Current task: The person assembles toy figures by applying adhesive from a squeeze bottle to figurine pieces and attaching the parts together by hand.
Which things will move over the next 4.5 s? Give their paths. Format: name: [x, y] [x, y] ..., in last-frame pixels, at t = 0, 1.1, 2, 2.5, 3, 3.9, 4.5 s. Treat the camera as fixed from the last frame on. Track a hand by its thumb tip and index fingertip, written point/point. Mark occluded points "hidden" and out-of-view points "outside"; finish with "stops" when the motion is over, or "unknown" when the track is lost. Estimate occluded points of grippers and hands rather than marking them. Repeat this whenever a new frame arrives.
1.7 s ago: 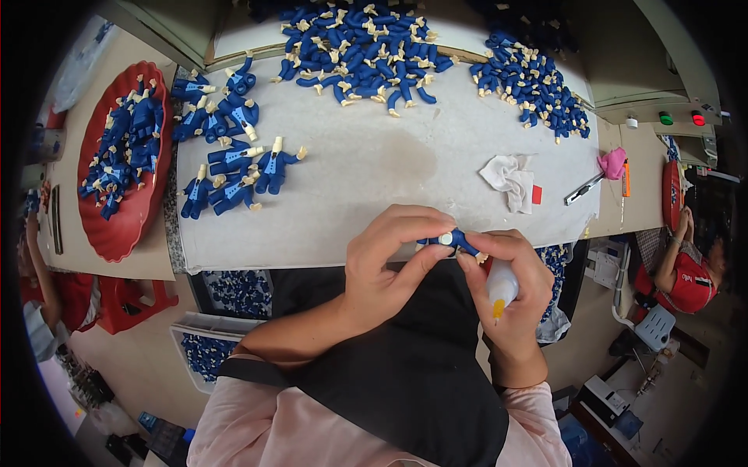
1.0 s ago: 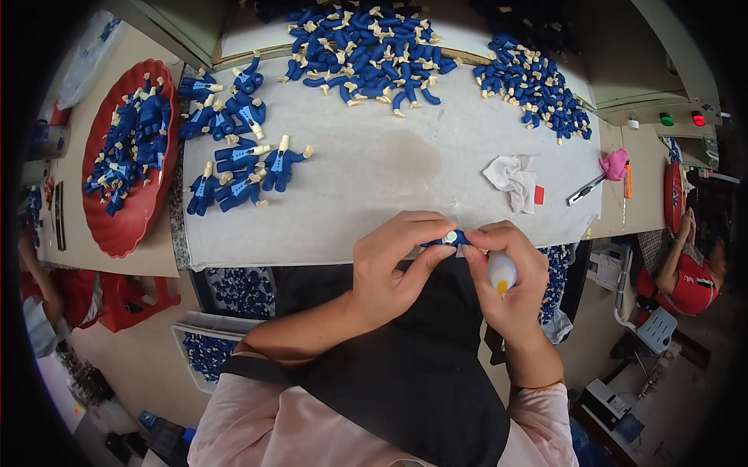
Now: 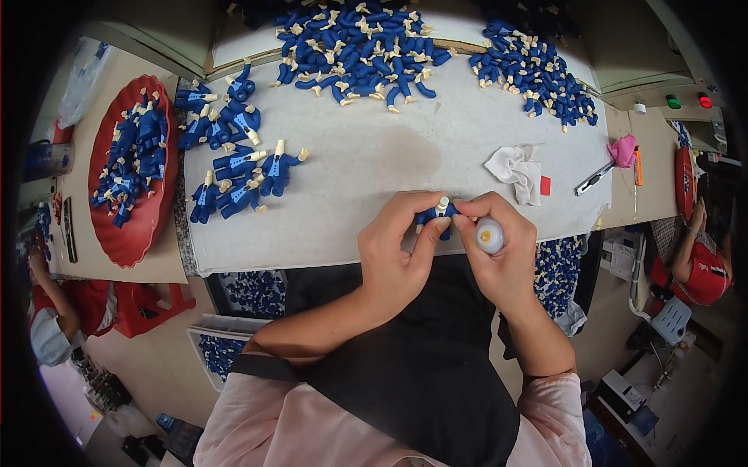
glue squeeze bottle with yellow nozzle: [490, 236] [491, 238] [498, 274] [524, 255] [527, 252] [486, 269] [569, 215]
blue toy figurine: [438, 216] [441, 216] [448, 229] [431, 224] [433, 218] [437, 219] [424, 210]
left hand: [438, 218]/[438, 199] [439, 221]/[440, 199] [437, 237]/[435, 224] [414, 210]/[450, 185] [416, 208]/[451, 179] [414, 229]/[422, 209] [408, 203]/[418, 171]
right hand: [462, 224]/[465, 212] [464, 223]/[465, 215] [450, 251]/[469, 233] [479, 240]/[493, 214] [481, 235]/[493, 215] [448, 241]/[464, 222] [552, 198]/[559, 184]

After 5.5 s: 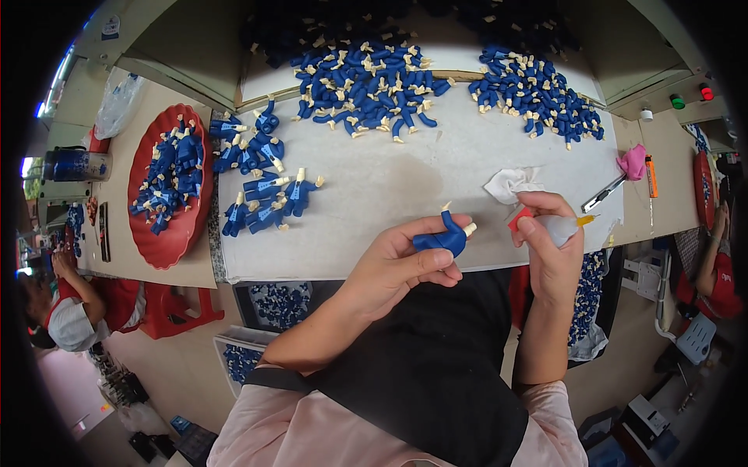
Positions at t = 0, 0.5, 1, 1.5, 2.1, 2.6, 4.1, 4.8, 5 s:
glue squeeze bottle with yellow nozzle: [556, 229] [522, 214] [509, 245] [524, 229] [494, 256] [507, 241] [490, 246] [493, 257] [494, 267]
blue toy figurine: [445, 239] [439, 255] [432, 252] [434, 249] [430, 248] [435, 256] [432, 246] [438, 250] [440, 254]
small red square scraper: [520, 219] [482, 203] [458, 239] [478, 223] [459, 233] [466, 242] hidden hidden hidden
left hand: [450, 253]/[461, 221] [453, 274]/[463, 242] [454, 269]/[458, 244] [452, 265]/[457, 242] [451, 265]/[453, 245] [452, 277]/[456, 258] [456, 263]/[454, 246] [463, 270]/[456, 250] [463, 272]/[455, 252]
right hand: [518, 225]/[520, 198] [472, 220]/[476, 204] [466, 241]/[469, 231] [481, 224]/[489, 216] [466, 237]/[469, 226] [466, 255]/[469, 241] [464, 240]/[466, 229] [467, 247]/[471, 234] [467, 253]/[469, 242]

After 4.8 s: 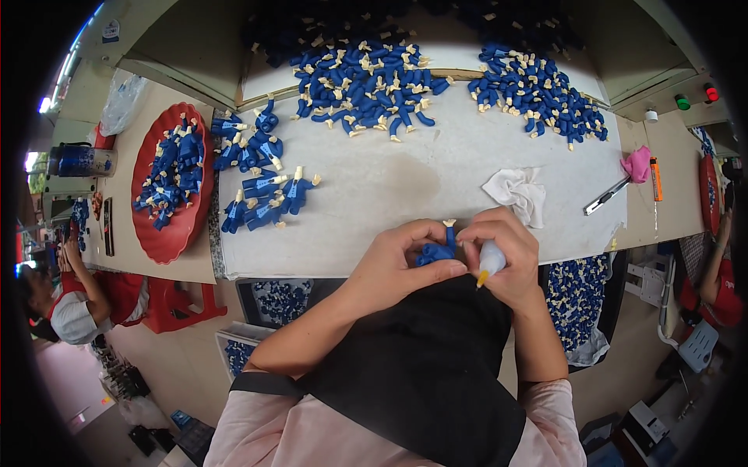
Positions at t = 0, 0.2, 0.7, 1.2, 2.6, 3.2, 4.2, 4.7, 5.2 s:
glue squeeze bottle with yellow nozzle: [491, 259] [491, 269] [489, 265] [481, 257] [464, 284] [500, 254] [516, 258] [643, 214] [657, 140]
blue toy figurine: [435, 251] [436, 255] [429, 247] [429, 242] [418, 247] [354, 209] [305, 198] stops
left hand: [459, 272]/[453, 251] [460, 274]/[452, 253] [444, 263]/[451, 244] [442, 260]/[448, 239] [416, 255]/[413, 226] [357, 214]/[358, 190] outside outside outside
right hand: [465, 249]/[469, 236] [464, 254]/[465, 243] [465, 250]/[466, 239] [466, 241]/[465, 230] [440, 254]/[447, 244] [462, 247]/[481, 214] [496, 268]/[518, 224] [629, 186]/[633, 181] [649, 117]/[644, 118]

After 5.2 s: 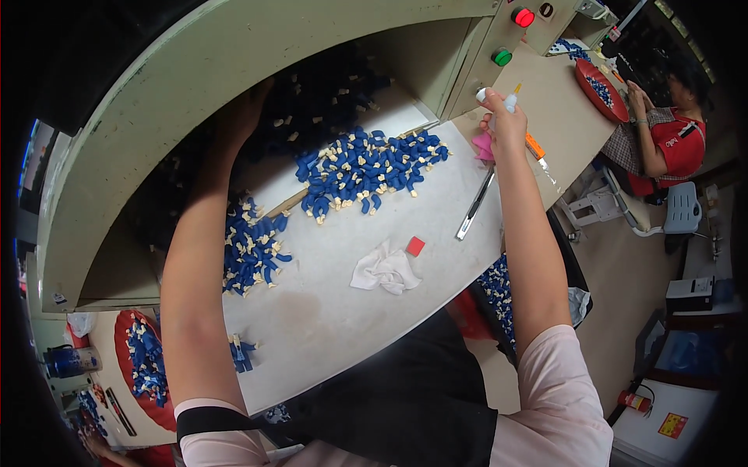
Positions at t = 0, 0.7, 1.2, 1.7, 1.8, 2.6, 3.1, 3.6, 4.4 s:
glue squeeze bottle with yellow nozzle: [510, 104] [511, 104] [513, 104] [532, 148] [530, 174] [377, 335] [426, 323] [403, 385] [393, 384]
blue toy figurine: hidden hidden hidden hidden hidden [323, 326] [336, 333] [343, 346] [347, 346]
left hand: [269, 79]/[259, 66] [272, 79]/[263, 68] [271, 81]/[266, 62] [287, 77]/[276, 63] [294, 80]/[284, 64] [317, 336]/[321, 303] [326, 338]/[336, 306] [324, 349]/[342, 319] [334, 353]/[343, 321]

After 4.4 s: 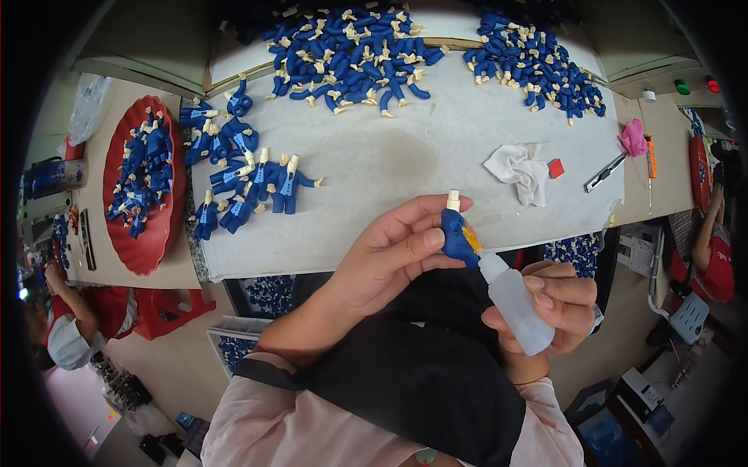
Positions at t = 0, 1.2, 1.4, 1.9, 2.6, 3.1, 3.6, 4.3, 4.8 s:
glue squeeze bottle with yellow nozzle: [517, 306] [504, 303] [505, 301] [510, 296] [559, 285] [567, 115] [550, 110] [549, 231] [506, 267]
blue toy figurine: [456, 232] [441, 216] [443, 217] [455, 231] [433, 216] [433, 199] [437, 200] [445, 208] [445, 213]
small blue figurine arm: hidden hidden hidden hidden hidden hidden hidden [498, 194] [457, 218]
left hand: [439, 234]/[461, 200] [434, 227]/[444, 185] [433, 227]/[446, 187] [441, 232]/[464, 201] [419, 216]/[437, 184] [414, 199]/[432, 167] [424, 204]/[439, 171] [431, 212]/[445, 177] [436, 222]/[445, 186]
right hand: [468, 323]/[532, 300] [458, 318]/[520, 294] [459, 316]/[521, 287] [465, 315]/[526, 285] [523, 300]/[577, 275] [542, 112]/[556, 110] [532, 107]/[543, 105] [503, 209]/[510, 193] [468, 231]/[472, 220]

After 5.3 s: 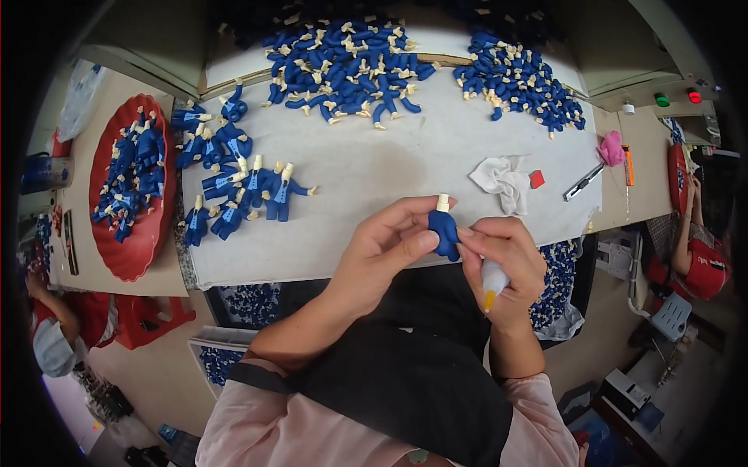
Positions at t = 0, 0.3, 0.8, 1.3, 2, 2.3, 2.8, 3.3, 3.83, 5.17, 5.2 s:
glue squeeze bottle with yellow nozzle: [493, 278] [483, 291] [465, 307] [468, 312] [474, 309] [480, 303] [489, 294] [480, 300] [479, 305] [523, 276] [526, 279]
blue toy figurine: [443, 230] [443, 231] [441, 237] [443, 243] [446, 248] [462, 233] [462, 240] [469, 248] [446, 248] [448, 254] [448, 255]
small blue figurine arm: [451, 232] [448, 238] [442, 248] [437, 253] [443, 260] hidden hidden hidden [441, 255] hidden hidden
left hand: [434, 236]/[445, 200] [432, 244]/[445, 205] [433, 241]/[449, 216] [430, 242]/[453, 227] [437, 245]/[456, 232] [422, 290]/[457, 241] [437, 337]/[471, 260] [439, 329]/[449, 294] [429, 242]/[453, 223] [433, 240]/[459, 219] [433, 239]/[460, 220]
right hand: [464, 243]/[466, 230] [461, 253]/[460, 237] [448, 271]/[457, 260] stops

